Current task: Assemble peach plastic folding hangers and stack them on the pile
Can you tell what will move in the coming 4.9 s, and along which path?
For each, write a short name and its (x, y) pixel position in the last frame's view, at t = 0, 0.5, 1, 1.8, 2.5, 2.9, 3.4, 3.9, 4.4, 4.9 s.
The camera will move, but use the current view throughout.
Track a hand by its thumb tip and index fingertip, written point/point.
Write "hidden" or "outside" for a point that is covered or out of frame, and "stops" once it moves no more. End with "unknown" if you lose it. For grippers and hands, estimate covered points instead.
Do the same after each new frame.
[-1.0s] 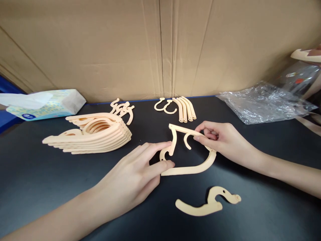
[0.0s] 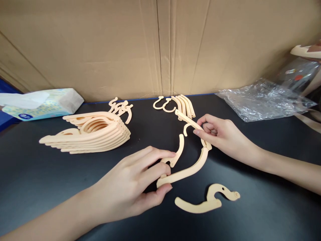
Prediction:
partly assembled peach folding hanger: (189, 152) (189, 153) (189, 152) (189, 154) (188, 155) (188, 160) (180, 167) (175, 168) (158, 171) (155, 168)
left hand: (165, 181)/(170, 180) (164, 182)/(174, 182) (163, 178)/(176, 180) (159, 179)/(172, 183) (156, 159)/(166, 163) (159, 158)/(168, 147) (163, 162)/(167, 142) (165, 172)/(173, 162) (157, 156)/(163, 159) (154, 152)/(163, 164)
right hand: (194, 131)/(198, 131) (193, 132)/(197, 132) (192, 136)/(196, 136) (190, 144)/(192, 142) (193, 143)/(191, 146) (194, 143)/(193, 148) (192, 151)/(188, 147) (192, 150)/(179, 143) (194, 153)/(178, 147) (195, 157)/(179, 153)

